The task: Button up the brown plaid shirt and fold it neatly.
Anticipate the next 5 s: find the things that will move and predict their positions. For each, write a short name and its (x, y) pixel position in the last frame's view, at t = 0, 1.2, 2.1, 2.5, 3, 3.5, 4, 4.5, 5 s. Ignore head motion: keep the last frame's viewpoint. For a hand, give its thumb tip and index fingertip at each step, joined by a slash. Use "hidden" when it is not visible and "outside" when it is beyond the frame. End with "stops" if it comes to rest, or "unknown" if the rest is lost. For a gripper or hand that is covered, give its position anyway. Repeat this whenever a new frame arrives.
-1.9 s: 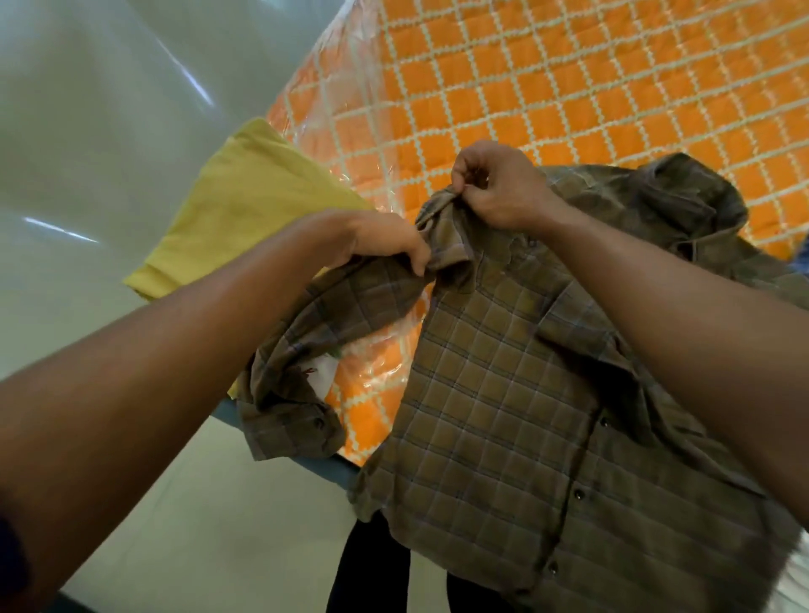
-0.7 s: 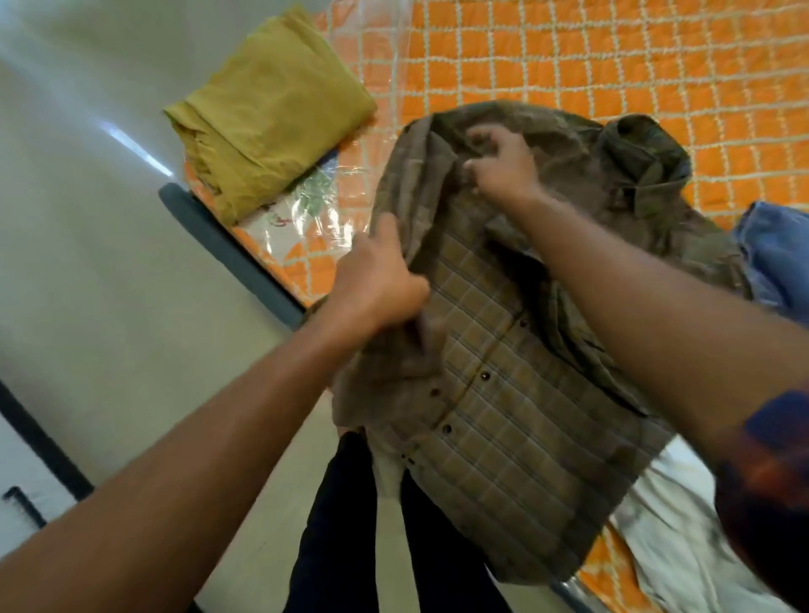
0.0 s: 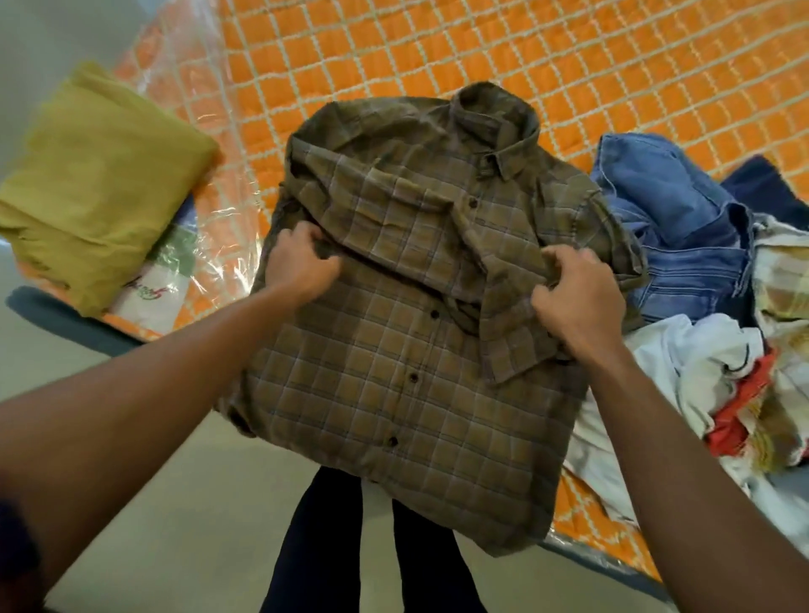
brown plaid shirt: (430, 303) (317, 261) (426, 290) (430, 297) (428, 285) (417, 319) (408, 343) (398, 363) (402, 377)
left hand: (341, 260)/(320, 236) (181, 300)/(181, 273) (468, 494)/(450, 428) (363, 432)/(330, 386) (288, 495)/(258, 461) (290, 519)/(281, 503) (321, 476)/(322, 454) (293, 477)/(296, 468) (313, 478)/(318, 462)
right hand: (539, 287)/(543, 253) (279, 33)/(267, 21) (539, 214)/(532, 194) (412, 290)/(404, 239) (381, 359)/(376, 313) (420, 503)/(414, 482) (407, 507)/(433, 501) (420, 552)/(414, 523) (377, 528)/(396, 500)

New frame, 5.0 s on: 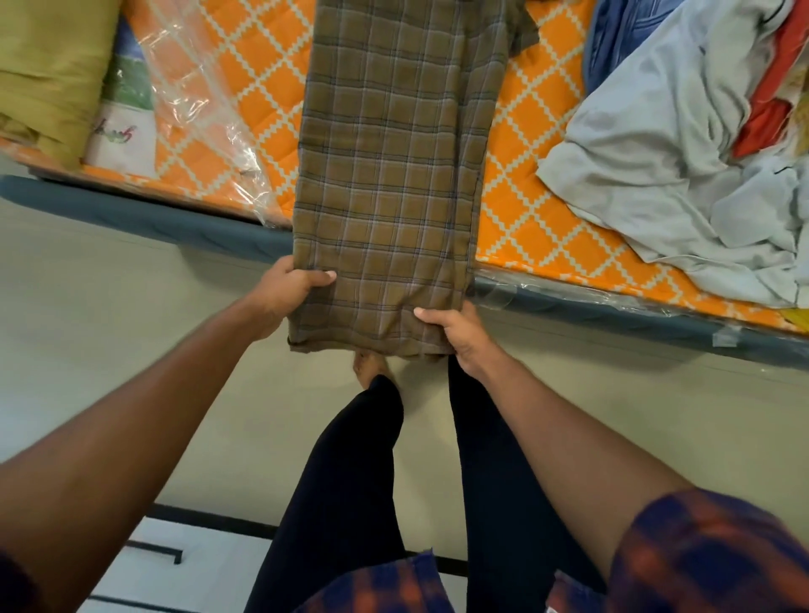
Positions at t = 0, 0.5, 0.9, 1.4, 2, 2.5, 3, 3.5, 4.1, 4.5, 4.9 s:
brown plaid shirt: (398, 152) (348, 193) (372, 69) (401, 85) (405, 66) (399, 81) (405, 30) (397, 49) (411, 50) (403, 70) (406, 47)
left hand: (334, 275)/(336, 265) (218, 330)/(215, 240) outside (378, 0)/outside outside outside (381, 133)/(395, 70) (302, 85)/(308, 106) outside (403, 67)/(393, 3) (388, 47)/outside
right hand: (409, 312)/(423, 296) (423, 375)/(409, 373) (485, 80)/(484, 71) (462, 29)/outside outside (443, 27)/(477, 1) (383, 159)/(405, 104) (452, 153)/(444, 154) (487, 10)/(499, 9) (452, 77)/(492, 63) (453, 68)/(498, 36)

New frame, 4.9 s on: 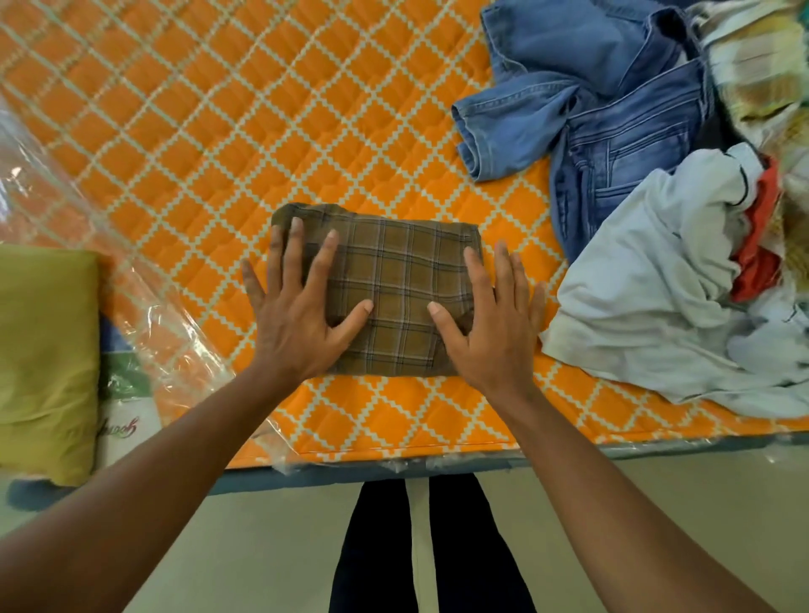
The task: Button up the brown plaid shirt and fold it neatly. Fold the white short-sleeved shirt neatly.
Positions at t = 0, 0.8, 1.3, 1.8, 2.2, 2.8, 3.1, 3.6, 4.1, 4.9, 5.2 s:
brown plaid shirt: (386, 293) (356, 270) outside outside (15, 348) (34, 356) (50, 366) (35, 351) (30, 350) (22, 349) (22, 349)
white short-sleeved shirt: (664, 291) (664, 291) (664, 291) (664, 291) (664, 291) (664, 291) (664, 291) (664, 291) (664, 291) (653, 305) (493, 354)
left hand: (368, 301)/(329, 235) (301, 331)/(316, 278) outside outside outside outside (28, 347)/outside (53, 343)/(8, 326) (581, 246)/(535, 194) (541, 204)/(508, 205) (275, 266)/(262, 264)
right hand: (437, 302)/(471, 254) (427, 305)/(381, 273) outside (59, 326)/outside outside/(79, 254) (14, 298)/(85, 228) outside (151, 227)/(148, 213) (683, 166)/(673, 114) (740, 145)/(724, 120) (545, 394)/(505, 277)

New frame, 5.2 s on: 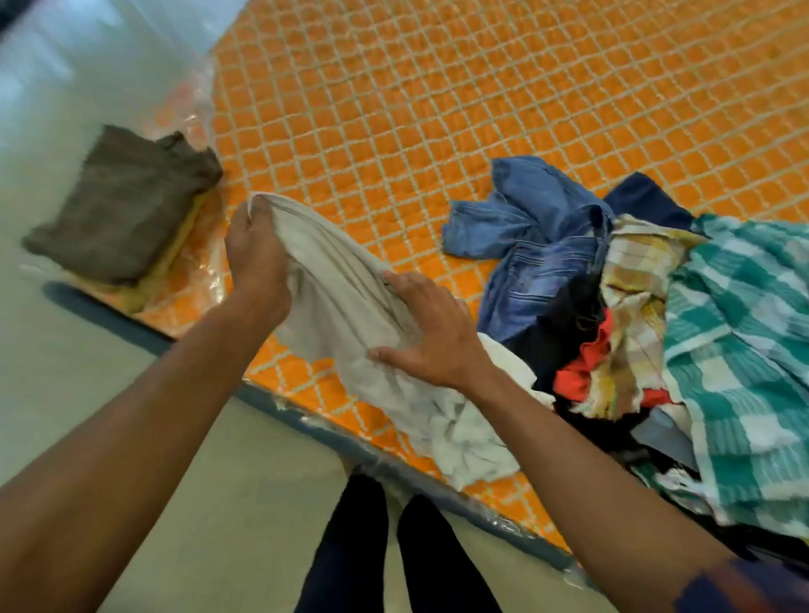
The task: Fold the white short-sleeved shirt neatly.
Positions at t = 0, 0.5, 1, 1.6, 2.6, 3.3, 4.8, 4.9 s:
white short-sleeved shirt: (373, 341) (354, 360) (336, 331) (331, 356) (81, 399) outside outside (261, 547)
left hand: (261, 191)/(264, 199) (333, 345)/(319, 284) (274, 238)/(301, 238) (279, 274)/(291, 293) outside outside outside outside
right hand: (368, 351)/(384, 275) (366, 271)/(365, 275) (330, 239)/(347, 235) (308, 304)/(285, 271) (229, 143)/(250, 128) outside (566, 600)/(556, 533) (589, 444)/(571, 389)

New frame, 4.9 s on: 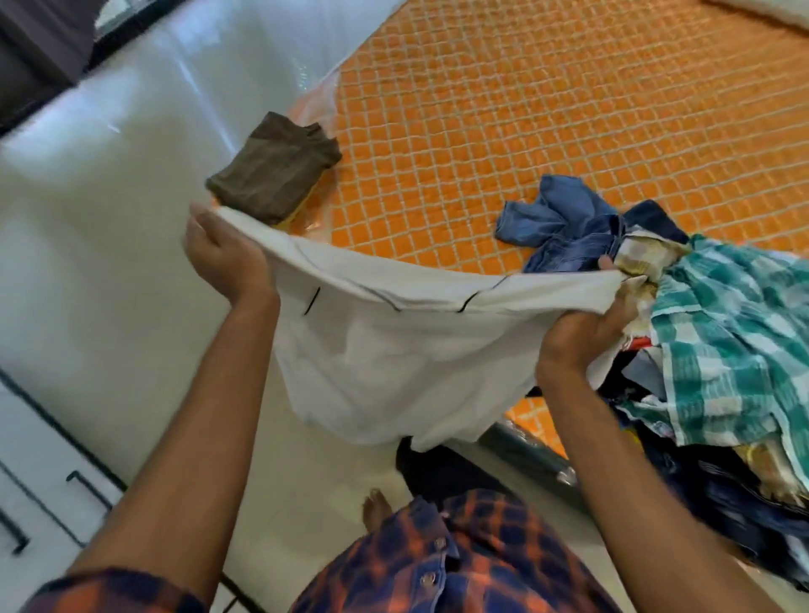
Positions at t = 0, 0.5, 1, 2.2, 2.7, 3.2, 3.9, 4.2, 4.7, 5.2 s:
white short-sleeved shirt: (404, 348) (442, 251) (439, 253) (440, 245) (416, 241) (418, 241) (426, 244) (427, 238) (414, 235) (414, 228)
left hand: (187, 211)/(210, 215) (406, 213)/(389, 200) (416, 231)/(414, 218) (361, 260)/(348, 248) (312, 250)/(311, 246) (397, 247)/(401, 229) (541, 236)/(549, 209) (515, 188)/(526, 189) (479, 188)/(486, 175) (426, 328)/(439, 309)
right hand: (601, 282)/(596, 258) (493, 242)/(502, 230) (478, 237)/(477, 224) (383, 291)/(406, 280) (336, 297)/(332, 297) (499, 245)/(513, 229) (585, 205)/(581, 215) (522, 184)/(518, 190) (479, 254)/(498, 245) (452, 355)/(472, 337)

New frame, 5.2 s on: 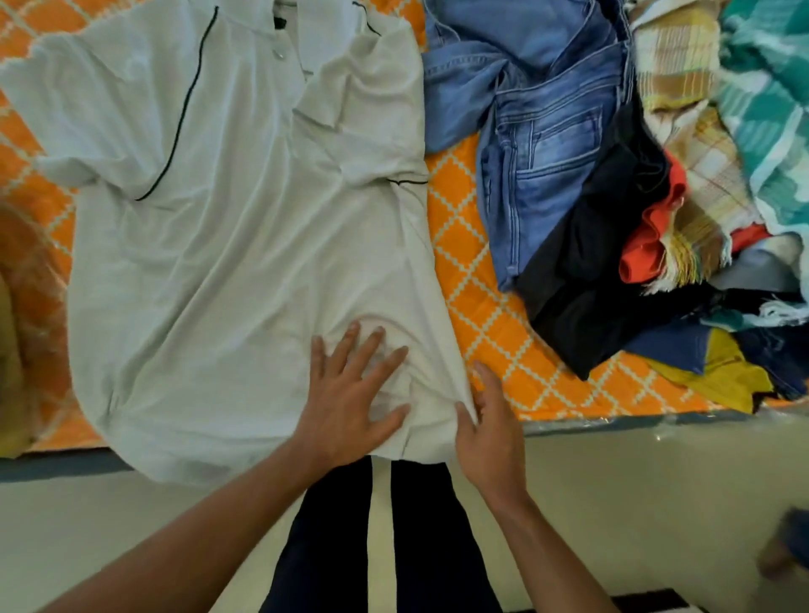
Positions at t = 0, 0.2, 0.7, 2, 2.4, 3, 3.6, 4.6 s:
white short-sleeved shirt: (259, 240) (268, 246) (273, 259) (248, 246) (263, 243) (275, 280) (342, 281) (352, 283)
left hand: (405, 406)/(399, 351) (404, 444)/(411, 374) (233, 310)/(231, 295) (45, 108)/(36, 59) (128, 194)/(71, 147) (160, 395)/(156, 367) (405, 441)/(377, 360) (324, 421)/(321, 412)
right hand: (461, 407)/(474, 363) (490, 449)/(503, 403) (319, 315)/(303, 304) outside (112, 64)/(65, 58) (123, 94)/(109, 100) (347, 83)/(354, 62) (425, 406)/(429, 390)

